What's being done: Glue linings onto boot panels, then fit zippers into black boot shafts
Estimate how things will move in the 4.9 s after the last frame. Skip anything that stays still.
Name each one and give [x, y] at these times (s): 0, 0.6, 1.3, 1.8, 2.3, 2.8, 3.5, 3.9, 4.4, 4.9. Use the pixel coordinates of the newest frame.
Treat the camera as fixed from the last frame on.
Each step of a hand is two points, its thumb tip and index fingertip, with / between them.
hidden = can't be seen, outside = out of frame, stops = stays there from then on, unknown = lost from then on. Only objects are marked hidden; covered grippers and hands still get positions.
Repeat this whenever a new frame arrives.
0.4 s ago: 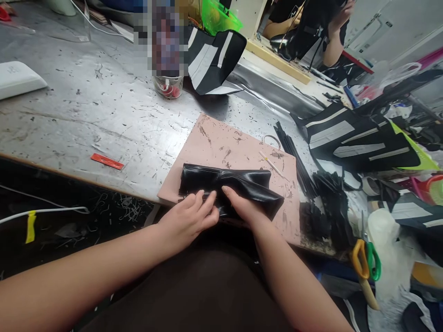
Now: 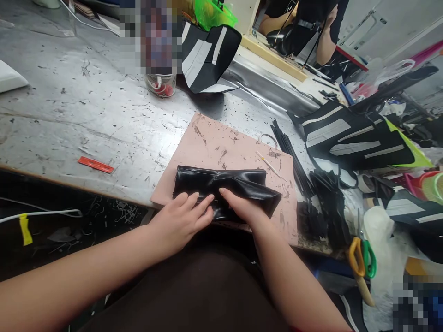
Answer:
black leather boot upper: [223, 189] [225, 189] [221, 182] [221, 180] [218, 179] [218, 179] [218, 179] [218, 178] [220, 179] [228, 185]
left hand: [196, 220]/[211, 211] [216, 219]/[218, 211] [224, 215]/[229, 203] [234, 219]/[235, 202] [234, 224]/[240, 200] [239, 223]/[240, 199] [238, 222]/[241, 200] [238, 221]/[241, 201] [235, 220]/[241, 203] [212, 228]/[214, 210]

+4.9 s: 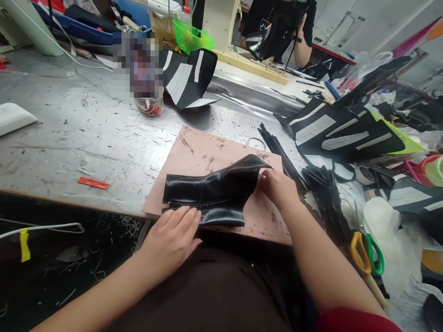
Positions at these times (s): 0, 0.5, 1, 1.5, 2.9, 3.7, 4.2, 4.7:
white and yellow marking pen: [264, 174] [263, 227] [220, 202] [220, 204] [220, 206] [214, 209] stops
left hand: [201, 233]/[202, 216] [193, 229]/[200, 212] stops
right hand: [264, 179]/[262, 176] [241, 208]/[232, 210] [209, 198]/[209, 207] [209, 201]/[208, 208] [209, 202]/[208, 210] [204, 205]/[202, 213] stops

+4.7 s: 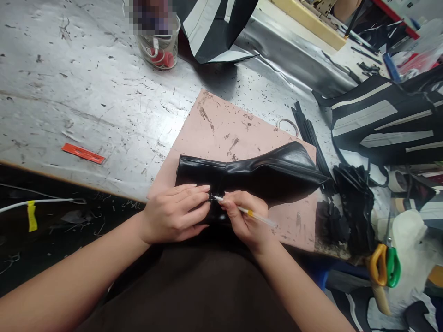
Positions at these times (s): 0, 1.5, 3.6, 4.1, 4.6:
black leather boot upper: [239, 180] [237, 189] hidden hidden [210, 187]
white and yellow marking pen: [245, 211] [353, 250] hidden [302, 190] [302, 190]
left hand: [206, 222]/[210, 208] [191, 213]/[192, 193] unknown
right hand: [226, 202]/[224, 210] [322, 222]/[307, 233] unknown

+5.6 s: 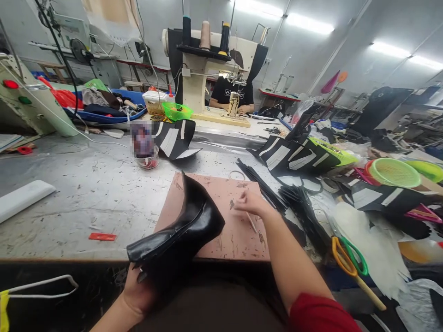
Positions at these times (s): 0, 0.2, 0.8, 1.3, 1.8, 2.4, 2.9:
white and yellow marking pen: [251, 221] [253, 225] [229, 252] [224, 262] [229, 263] [233, 268] [233, 267]
right hand: [234, 206]/[237, 197] [249, 220]/[246, 212] [222, 249]/[216, 256] [214, 260]/[210, 270] [216, 261]/[213, 273] [219, 268]/[216, 280] [217, 265]/[212, 276]

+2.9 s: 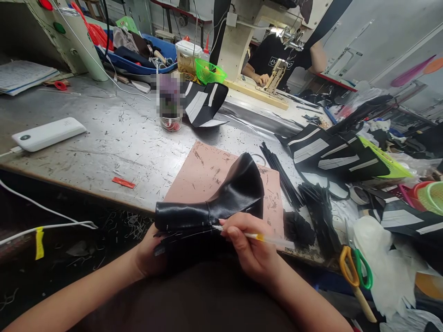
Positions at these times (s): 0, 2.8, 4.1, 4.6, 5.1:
black leather boot upper: [213, 213] hidden hidden hidden [244, 151]
white and yellow marking pen: [253, 236] [255, 196] stops
thin black leather strap: hidden [285, 129] [221, 237] [238, 150] [247, 140]
right hand: [230, 231]/[223, 239] [290, 133]/[283, 128] [212, 206]/[205, 194] [248, 85]/[246, 85] [269, 137]/[264, 121]

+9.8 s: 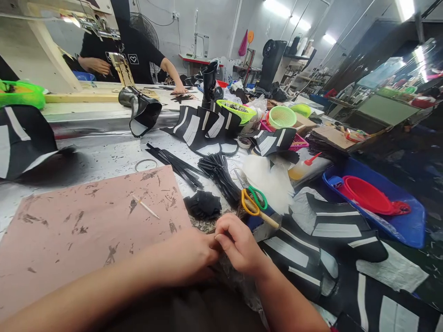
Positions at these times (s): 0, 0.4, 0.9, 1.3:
left hand: [207, 267]/[204, 265] [202, 272]/[201, 264] [210, 205]/[213, 195] [220, 184]/[219, 178]
right hand: [221, 235]/[221, 242] [231, 210]/[229, 212] [225, 171]/[223, 174] [237, 156]/[235, 157]

